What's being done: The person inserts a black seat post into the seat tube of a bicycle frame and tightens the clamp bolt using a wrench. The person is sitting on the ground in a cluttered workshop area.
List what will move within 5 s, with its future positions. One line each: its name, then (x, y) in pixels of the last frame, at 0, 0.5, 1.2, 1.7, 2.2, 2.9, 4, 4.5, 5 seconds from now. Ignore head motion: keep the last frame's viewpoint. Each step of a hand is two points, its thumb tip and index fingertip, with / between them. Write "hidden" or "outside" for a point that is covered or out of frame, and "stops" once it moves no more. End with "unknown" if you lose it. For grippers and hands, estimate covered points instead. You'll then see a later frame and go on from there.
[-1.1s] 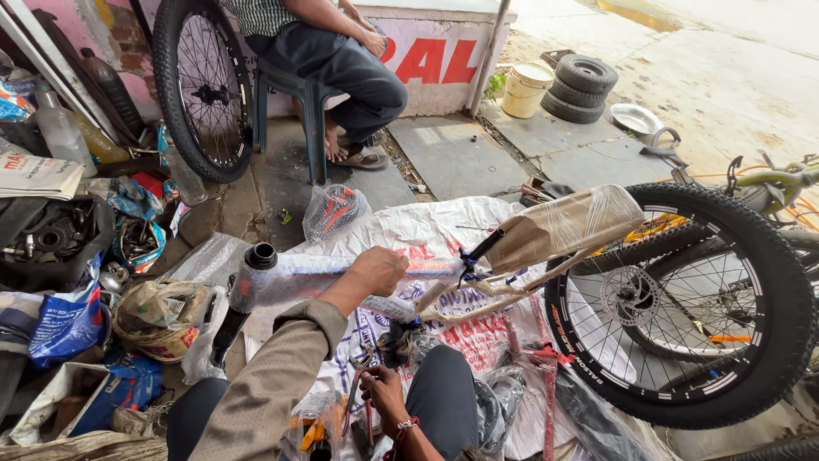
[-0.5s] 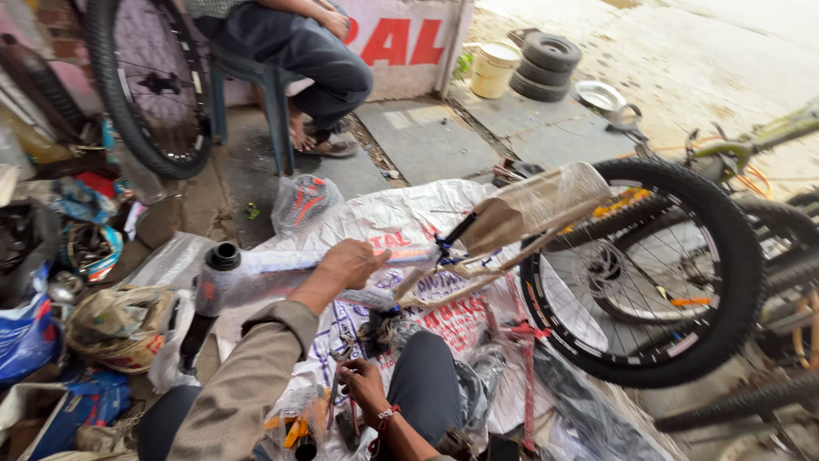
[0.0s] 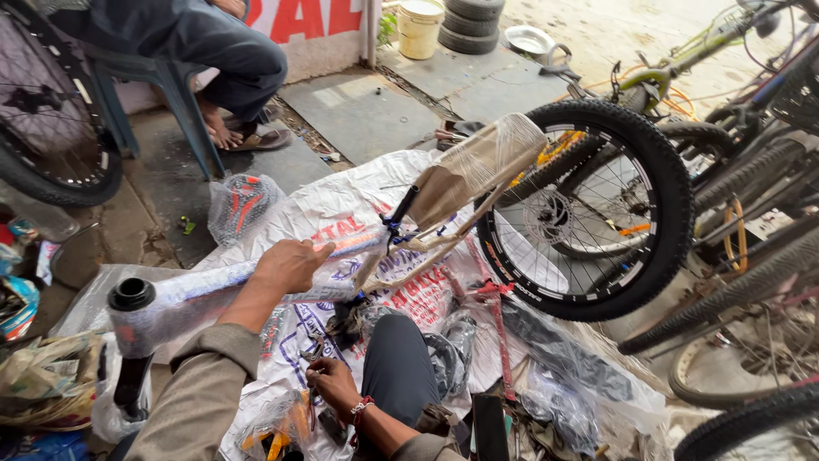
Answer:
left hand: (302, 272)/(330, 244) (310, 270)/(334, 243) (314, 266)/(339, 235) (316, 266)/(341, 242) (327, 258)/(342, 241) (316, 263)/(331, 244) (314, 269)/(339, 237) (313, 270)/(338, 243) (321, 261)/(342, 242)
right hand: (306, 370)/(306, 370) (312, 366)/(309, 366) (478, 177)/(494, 173) (337, 326)/(339, 312) (354, 284)/(347, 286) (338, 310)/(347, 292) (293, 384)/(294, 373) stops

